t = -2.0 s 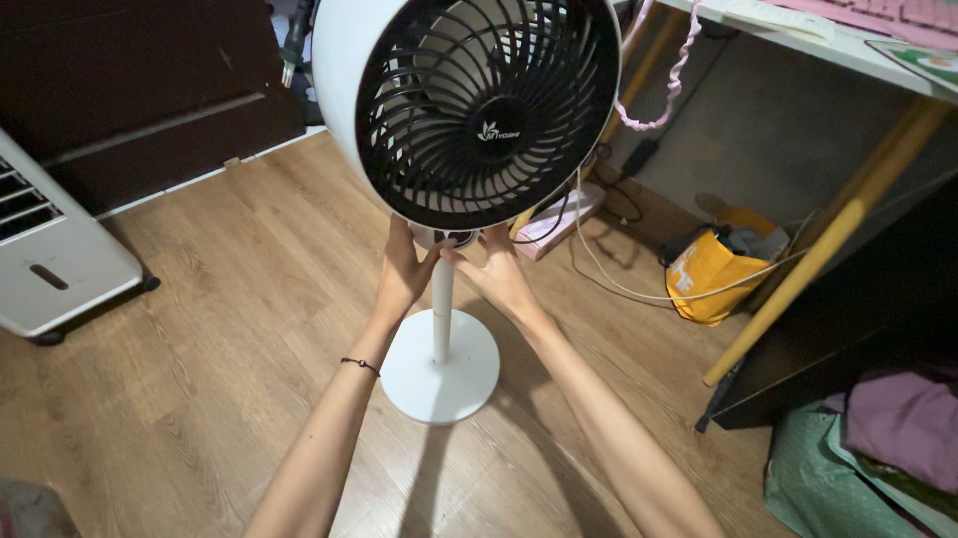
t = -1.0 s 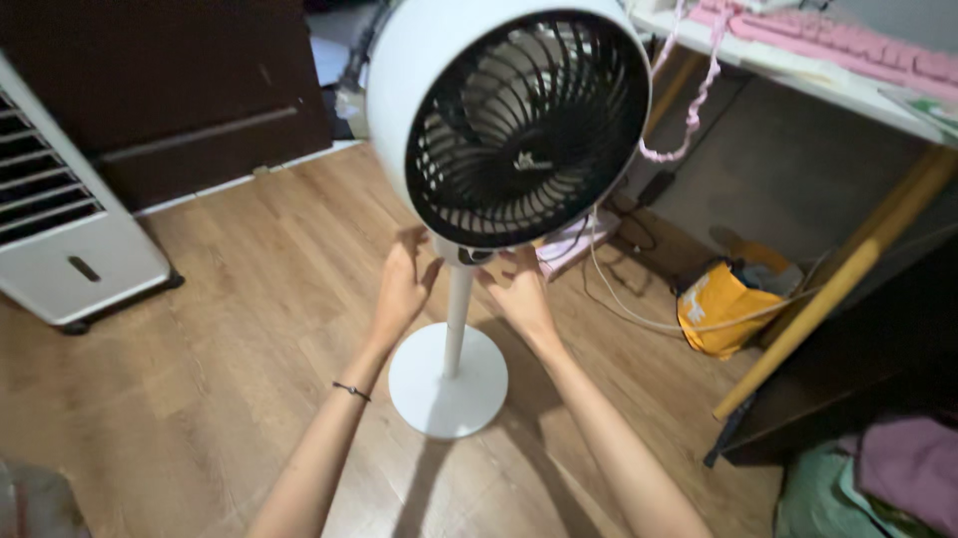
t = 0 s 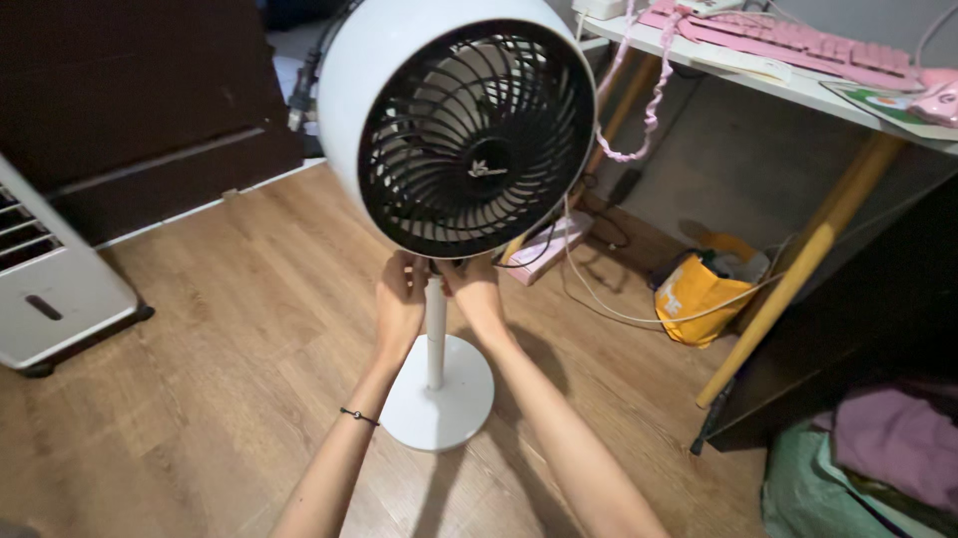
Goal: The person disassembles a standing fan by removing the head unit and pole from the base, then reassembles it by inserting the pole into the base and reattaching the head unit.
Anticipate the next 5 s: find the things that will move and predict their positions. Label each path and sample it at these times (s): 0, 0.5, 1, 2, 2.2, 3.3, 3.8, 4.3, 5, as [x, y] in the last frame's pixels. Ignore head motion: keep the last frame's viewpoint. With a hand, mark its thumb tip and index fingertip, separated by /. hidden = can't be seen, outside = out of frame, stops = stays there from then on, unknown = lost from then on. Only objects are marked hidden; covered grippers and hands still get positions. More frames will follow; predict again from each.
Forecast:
small round white control knob: hidden hidden hidden hidden hidden [444, 264] [457, 278] [453, 308] [245, 395]
left hand: [421, 260]/[424, 266] [433, 257]/[428, 269] [433, 261]/[436, 267] [446, 252]/[429, 265] [442, 253]/[426, 266] [453, 258]/[426, 264] [453, 285]/[447, 264] [452, 318]/[447, 295] [249, 409]/[223, 395]
right hand: [437, 252]/[452, 258] [441, 257]/[458, 255] [441, 265]/[454, 262] [445, 266]/[467, 258] [443, 269]/[456, 264] [433, 284]/[441, 291] [456, 288]/[451, 278] [479, 304]/[446, 305] [264, 387]/[253, 404]

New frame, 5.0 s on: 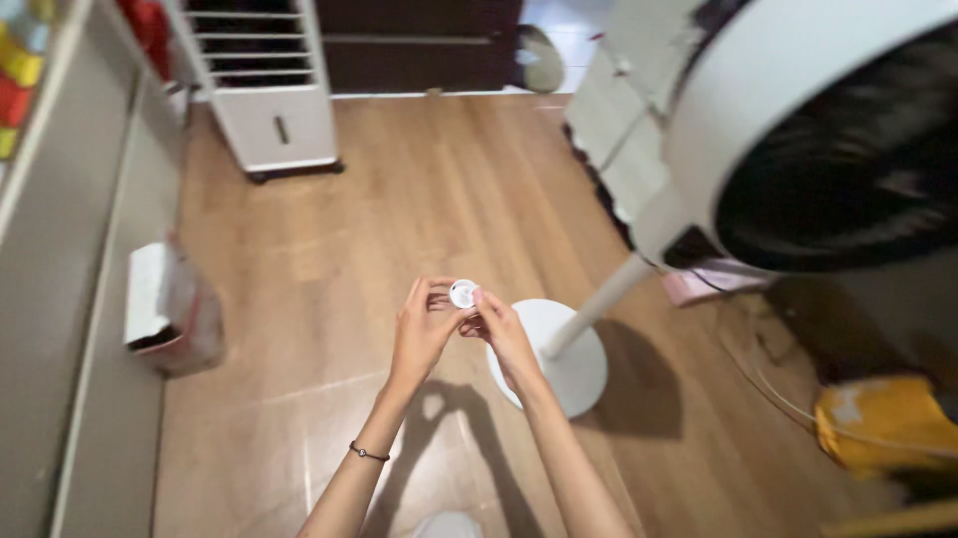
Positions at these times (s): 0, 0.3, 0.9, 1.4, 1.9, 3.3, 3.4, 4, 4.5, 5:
white fan head with black grille and upper pole: [816, 149] [816, 149] [816, 149] [816, 149] [816, 149] [789, 124] [791, 127] [788, 131] [783, 122] [781, 133]
small round white control knob: [464, 293] [380, 318] [394, 347] [331, 421] [331, 421] [331, 421] [331, 421] [331, 421] hidden hidden
left hand: [470, 309]/[454, 285] [385, 328]/[369, 310] [389, 354]/[384, 349] [388, 380]/[386, 368] [373, 383]/[380, 377] [718, 147]/[662, 93] [719, 149]/[663, 94] [688, 251]/[668, 186] [705, 227]/[696, 207] [706, 232]/[701, 213]
right hand: [480, 294]/[460, 302] [395, 312]/[381, 317] [397, 358]/[397, 345] [388, 367]/[388, 367] [466, 358]/[462, 351] [925, 208]/outside [920, 213]/outside [638, 282]/[677, 258] [616, 258]/[632, 246] [609, 269]/[624, 255]

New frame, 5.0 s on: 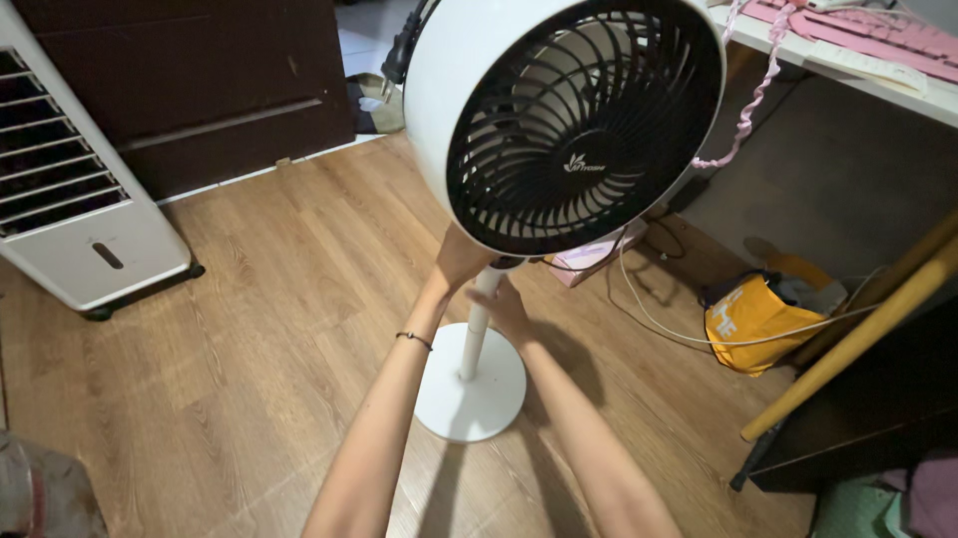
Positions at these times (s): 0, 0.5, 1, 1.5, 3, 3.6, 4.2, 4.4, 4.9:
white fan head with black grille and upper pole: [566, 126] [567, 126] [589, 138] [608, 146] [570, 153] [583, 174] [566, 172] [562, 165] [583, 162]
left hand: [516, 238]/[509, 222] [512, 286]/[500, 270] [514, 286]/[509, 266] [507, 275]/[504, 263] [507, 295]/[509, 293] [515, 276]/[503, 256] [510, 288]/[500, 288] [514, 289]/[511, 271] [512, 280]/[508, 273]
right hand: [468, 292]/[481, 273] [467, 331]/[476, 309] [465, 338]/[469, 322] [461, 328]/[463, 331] [466, 331]/[475, 321] [476, 330]/[484, 327] [467, 328]/[481, 321] [462, 328]/[474, 321] [461, 343]/[473, 330]

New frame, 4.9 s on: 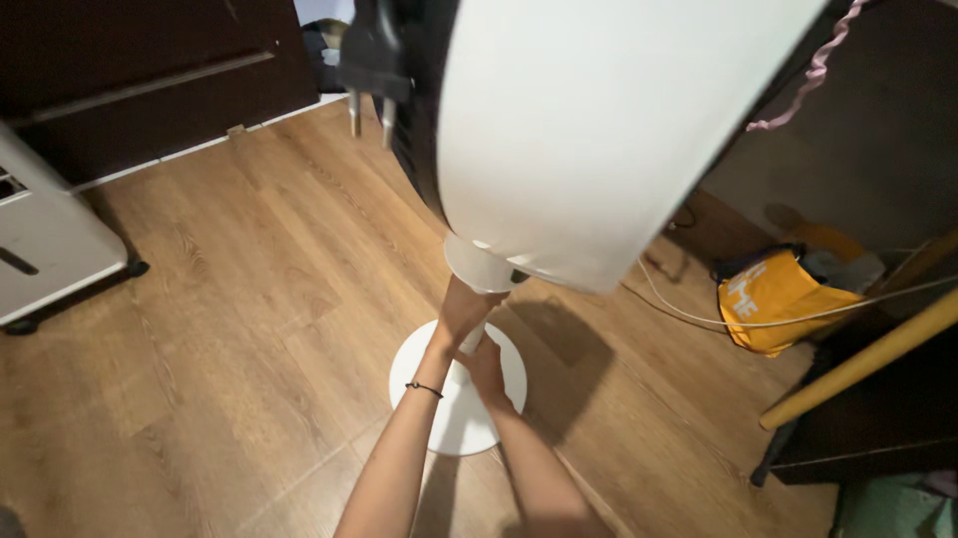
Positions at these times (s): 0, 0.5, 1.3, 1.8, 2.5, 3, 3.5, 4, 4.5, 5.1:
white fan head with black grille and upper pole: [584, 127] [610, 100] [568, 120] [518, 94] [523, 91] [479, 90] [294, 100] [354, 64] [433, 68] [291, 109]
left hand: [509, 284]/[503, 275] [505, 271]/[498, 274] [495, 269]/[490, 261] [497, 266]/[481, 265] [507, 275]/[496, 253] [496, 270]/[482, 259] [468, 267]/[452, 255] [463, 267]/[458, 258] [459, 314]/[446, 312] [454, 397]/[422, 372]
right hand: [450, 349]/[463, 332] [451, 348]/[459, 339] [451, 350]/[463, 338] [446, 352]/[469, 321] [450, 336]/[470, 306] [455, 326]/[471, 297] [458, 332]/[469, 302] [439, 327]/[455, 306] [424, 361]/[422, 369] [442, 407]/[417, 399]

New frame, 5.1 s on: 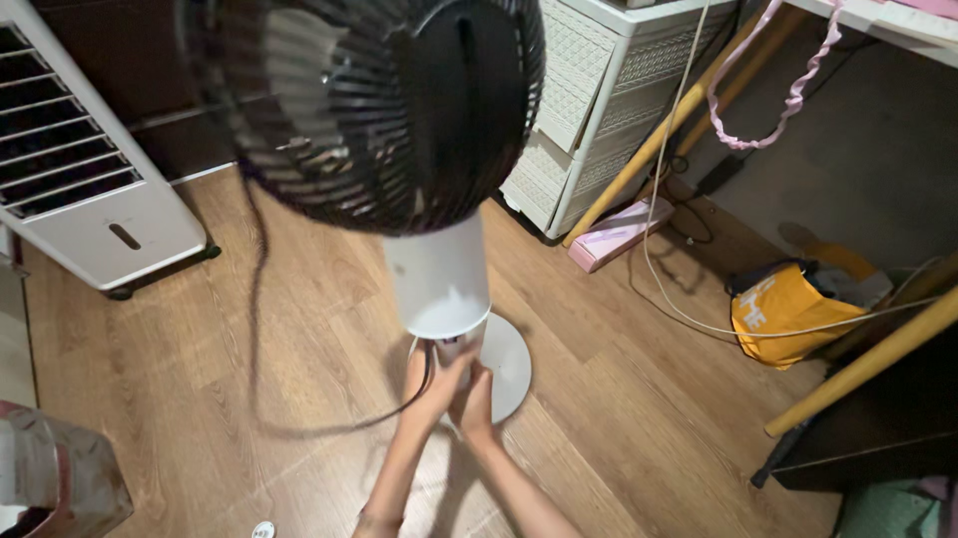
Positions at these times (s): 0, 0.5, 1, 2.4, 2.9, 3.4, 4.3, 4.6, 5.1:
white fan head with black grille and upper pole: [367, 117] [294, 157] [254, 229] [275, 308] [264, 267] [241, 286] [259, 317] stops
left hand: [474, 340]/[450, 324] outside [89, 122]/[141, 91] [101, 216]/[135, 189] [199, 379]/[185, 371] [318, 370]/[311, 367] [310, 379]/[271, 381] stops
right hand: [465, 363]/[444, 355] [407, 425]/[413, 420] [397, 497]/[410, 491] [369, 470]/[379, 447] [340, 429]/[350, 421] [316, 421]/[328, 422] [303, 440]/[315, 431] [303, 445]/[312, 440] [297, 446]/[318, 424]

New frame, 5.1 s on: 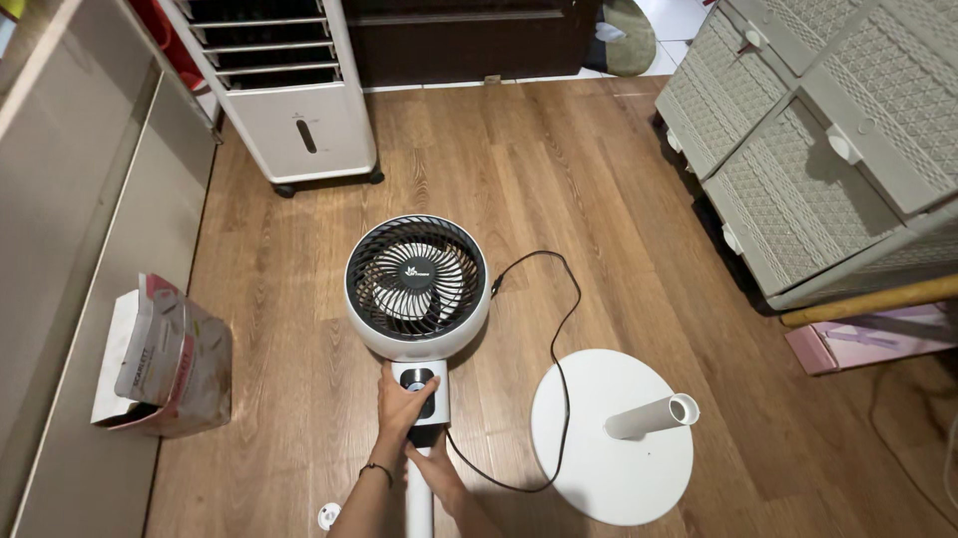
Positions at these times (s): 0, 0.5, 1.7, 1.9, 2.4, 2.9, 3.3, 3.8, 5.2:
short white lower fan pole: [653, 417] [653, 417] [653, 417] [653, 417] [640, 423] [641, 422] [642, 423] [646, 428] [705, 432]
left hand: [437, 381]/[398, 357] [435, 382]/[399, 359] [608, 496]/[590, 442] [621, 506]/[599, 450] [615, 506]/[596, 456] [619, 521]/[596, 457] stops
right hand: [404, 441]/[429, 418] [406, 522]/[434, 464] [622, 460]/[661, 439] [615, 448]/[648, 425] [626, 409]/[614, 417] [626, 412]/[614, 410] [621, 411]/[608, 416] [611, 417]/[609, 434] [664, 437]/[673, 396]

